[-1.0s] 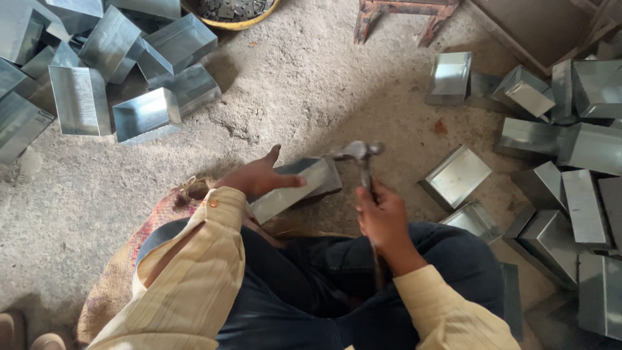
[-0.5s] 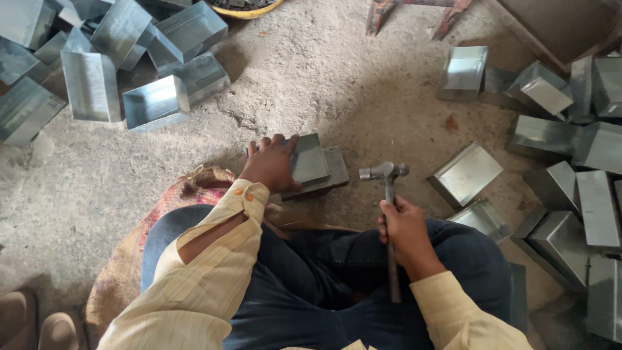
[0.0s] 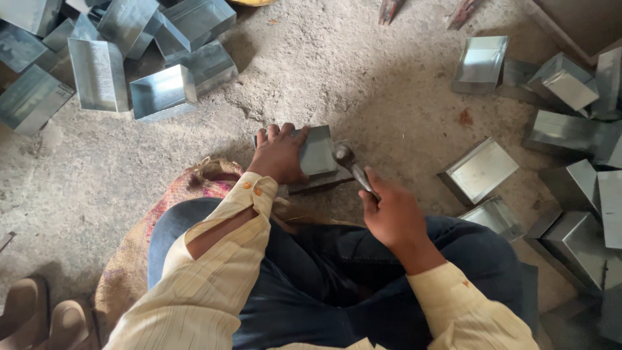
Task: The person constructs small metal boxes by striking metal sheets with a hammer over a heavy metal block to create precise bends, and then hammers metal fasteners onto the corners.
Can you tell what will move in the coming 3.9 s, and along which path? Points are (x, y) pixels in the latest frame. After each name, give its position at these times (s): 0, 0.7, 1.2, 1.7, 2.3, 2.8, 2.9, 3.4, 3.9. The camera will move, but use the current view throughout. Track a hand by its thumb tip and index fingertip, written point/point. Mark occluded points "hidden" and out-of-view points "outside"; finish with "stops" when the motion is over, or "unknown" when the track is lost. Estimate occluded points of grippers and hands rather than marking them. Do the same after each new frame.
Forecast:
ball-peen hammer: (367, 187) (373, 183) (385, 191) (391, 191) (390, 194) (391, 192) (389, 192) (382, 188) (373, 206)
open rectangular sheet-metal box: (301, 153) (303, 152) (299, 151) (301, 159) (309, 177) (307, 173) (307, 169) (300, 161) (306, 132)
left hand: (306, 185)/(308, 127) (306, 182)/(307, 125) (322, 151)/(289, 115) (295, 150)/(275, 136) (306, 152)/(298, 151) (315, 152)/(329, 151) (317, 149)/(337, 144) (282, 164)/(241, 140) (282, 133)/(273, 100)
right hand: (363, 190)/(367, 164) (366, 190)/(372, 167) (378, 189)/(375, 194) (380, 187)/(378, 189) (379, 189)/(377, 184) (380, 187)/(380, 188) (380, 186)/(379, 187) (372, 183)/(372, 185) (364, 209)/(365, 205)

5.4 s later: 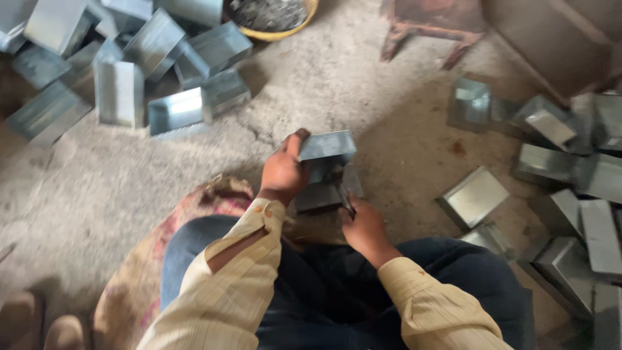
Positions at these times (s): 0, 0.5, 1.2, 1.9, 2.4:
ball-peen hammer: (347, 203) (395, 206) (392, 190) (385, 171) (376, 194)
open rectangular sheet-metal box: (326, 158) (312, 169) stops
left hand: (310, 160)/(308, 132) (277, 170)/(268, 172) (317, 201)/(323, 145) (313, 203)/(317, 148) (311, 202)/(315, 145)
right hand: (342, 210)/(349, 189) (384, 207)/(382, 196) (386, 197)/(392, 180) (377, 172)/(384, 156) (373, 196)/(378, 179)

